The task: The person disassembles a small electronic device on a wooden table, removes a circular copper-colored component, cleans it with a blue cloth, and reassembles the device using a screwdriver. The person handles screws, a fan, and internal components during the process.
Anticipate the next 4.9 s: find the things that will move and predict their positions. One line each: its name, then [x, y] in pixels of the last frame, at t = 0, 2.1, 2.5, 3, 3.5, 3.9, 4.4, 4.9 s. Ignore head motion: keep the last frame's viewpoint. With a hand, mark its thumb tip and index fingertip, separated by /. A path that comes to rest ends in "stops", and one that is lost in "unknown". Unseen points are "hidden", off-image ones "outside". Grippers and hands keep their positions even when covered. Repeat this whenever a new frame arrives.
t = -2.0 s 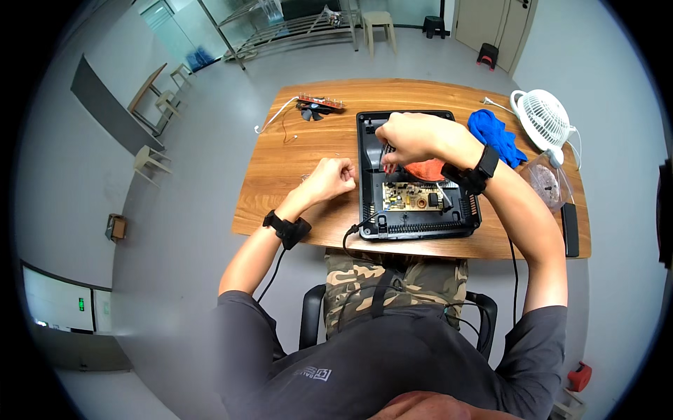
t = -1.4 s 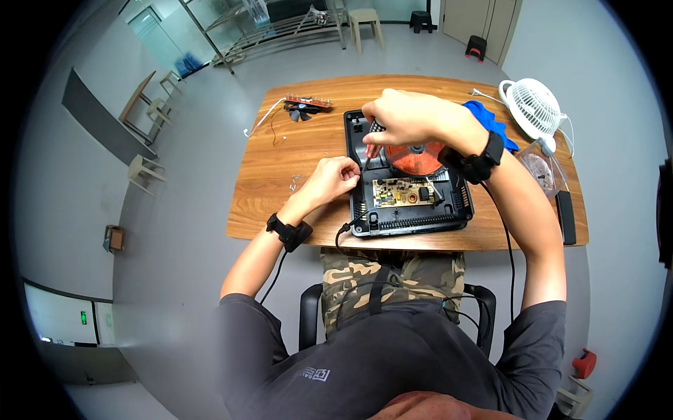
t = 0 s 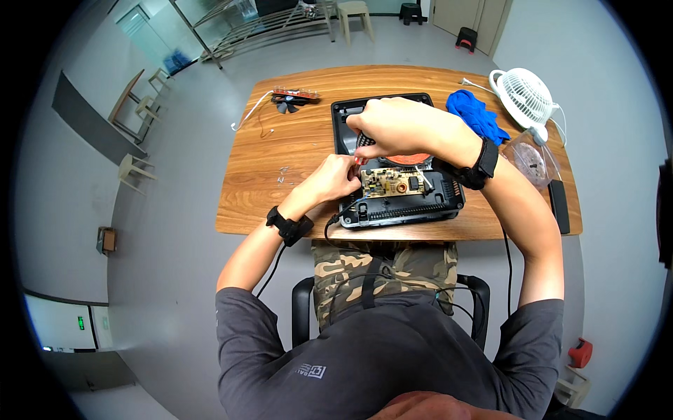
red and black patterned screwdriver: [362, 150] [360, 180] [364, 181] [364, 180] [365, 181] [362, 173] [360, 170] [366, 181]
left hand: [354, 178]/[352, 174] [362, 197]/[365, 173] [361, 195]/[365, 178] [361, 198]/[364, 181] [359, 195]/[365, 176] stops
right hand: [362, 154]/[369, 132] [363, 174]/[363, 156] [354, 159]/[366, 156] [347, 165]/[364, 158] [357, 171]/[364, 157] [365, 172]/[353, 148] [354, 162]/[356, 147] [354, 166]/[369, 150]

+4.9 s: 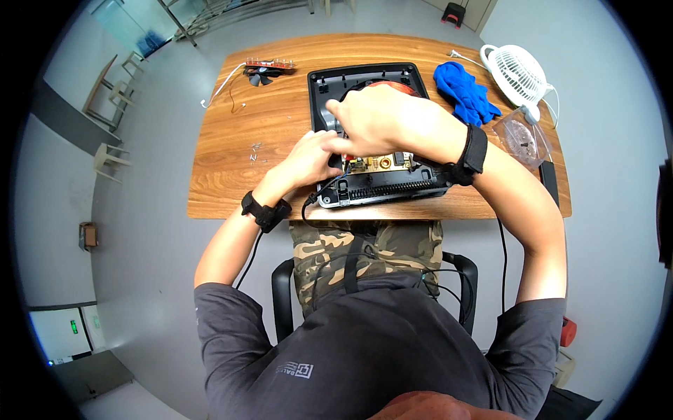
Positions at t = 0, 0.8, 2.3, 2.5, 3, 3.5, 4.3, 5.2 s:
red and black patterned screwdriver: [347, 156] [346, 162] [340, 154] [340, 156] hidden hidden [479, 109] [448, 127]
right hand: [333, 141]/[350, 122] [337, 151]/[349, 133] [350, 149]/[347, 129] [357, 155]/[354, 138] [342, 157]/[361, 141] [352, 153]/[362, 141] [467, 103]/[475, 97] [454, 128]/[464, 124]

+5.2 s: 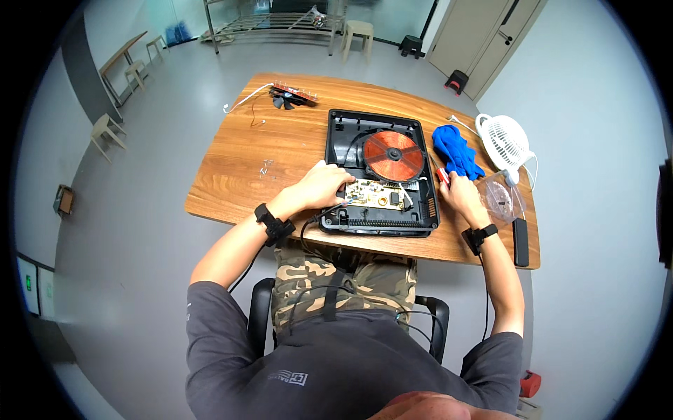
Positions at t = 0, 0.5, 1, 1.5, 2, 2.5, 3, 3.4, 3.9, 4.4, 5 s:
red and black patterned screwdriver: [443, 176] [440, 178] [455, 186] stops
round copper induction coil: [393, 154] [393, 154] [394, 154] [392, 157] [396, 167] [387, 178] [386, 179] [384, 179] [382, 181] stops
left hand: [344, 203]/[352, 181] [347, 198]/[351, 181] [366, 153]/[361, 142] [366, 152]/[356, 136] [368, 173]/[355, 144] [359, 192]/[347, 158] [359, 201]/[345, 166] [360, 201]/[343, 167] [355, 204]/[338, 172] [355, 207]/[331, 173] [358, 209]/[335, 176]
right hand: [442, 183]/[452, 180] [438, 181]/[453, 184] [414, 146]/[419, 145] [404, 147]/[410, 143] [407, 154]/[410, 150] [400, 165]/[405, 159] [402, 167]/[403, 157] [409, 174]/[399, 156] [411, 175]/[405, 161] [405, 171]/[398, 162] [409, 173]/[405, 166]

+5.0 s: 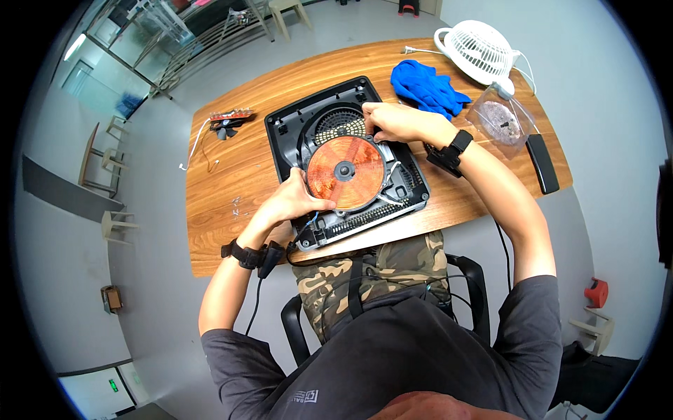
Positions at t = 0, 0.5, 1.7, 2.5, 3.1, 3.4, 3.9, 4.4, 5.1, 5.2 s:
red and black patterned screwdriver: [411, 160] [411, 160] [411, 160] [409, 137] [404, 114] [387, 121] [370, 136] [369, 138] [263, 236] [261, 241]
left hand: [335, 209]/[303, 180] [335, 207]/[304, 178] [335, 201]/[305, 172] [237, 196]/[235, 193] [244, 192]/[241, 189] [241, 192]/[242, 189] [242, 190]/[243, 185] [244, 186]/[244, 181] [300, 166]/[297, 161] [306, 168]/[303, 164]
right hand: [377, 140]/[370, 135] [377, 140]/[370, 135] [401, 112]/[408, 108] [417, 128]/[433, 124] [424, 106]/[435, 101] [422, 115]/[426, 100] [415, 121]/[416, 105] [413, 121]/[406, 104] [372, 144]/[364, 129] [371, 148]/[362, 132]

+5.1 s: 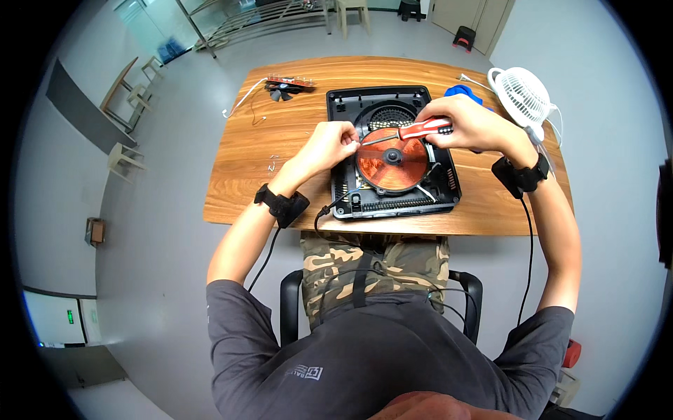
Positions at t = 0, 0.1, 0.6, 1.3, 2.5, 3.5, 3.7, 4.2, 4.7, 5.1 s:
red and black patterned screwdriver: [416, 130] [416, 132] [416, 136] [419, 137] [416, 140] [399, 157] [394, 159] [389, 160] stops
small silver screw: [360, 145] [361, 146] [368, 148] [371, 150] [385, 172] [381, 189] stops
left hand: [354, 141]/[352, 137] [359, 145]/[356, 141] [369, 153]/[366, 147] [370, 154]/[368, 147] [386, 179]/[382, 173] [365, 176]/[376, 172] [365, 177]/[377, 173] [366, 178]/[375, 174] [367, 177]/[374, 173] [373, 172]/[380, 163]
right hand: [434, 138]/[428, 125] [433, 140]/[426, 126] [430, 144]/[425, 130] [432, 147]/[427, 132] [425, 139]/[428, 120] [402, 160]/[404, 138] [393, 164]/[398, 142] [379, 157]/[400, 135] [380, 157]/[391, 132] [377, 142]/[401, 128]

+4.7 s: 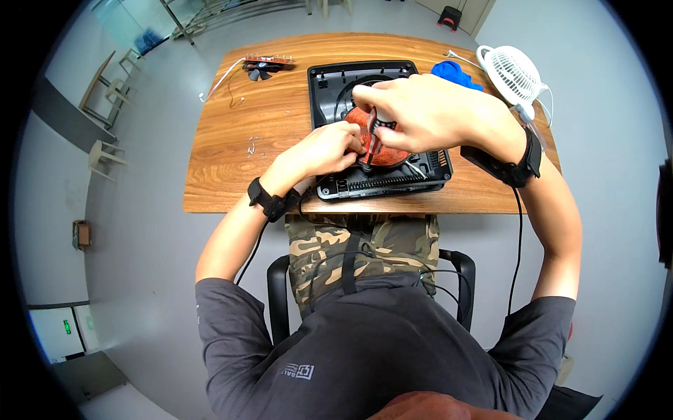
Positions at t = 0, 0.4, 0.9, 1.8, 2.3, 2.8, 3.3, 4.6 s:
left hand: [351, 156]/[358, 152] [357, 150]/[365, 140] [386, 156]/[375, 138] [381, 148]/[374, 133] [373, 151]/[373, 138] [376, 145]/[371, 136] [375, 145]/[375, 129] [378, 150]/[373, 137]
right hand: [366, 132]/[376, 105] [361, 117]/[386, 102] [365, 129]/[376, 106] [368, 134]/[388, 114] [370, 137]/[383, 117] [374, 133]/[376, 107] [368, 131]/[377, 108] [369, 135]/[392, 116]

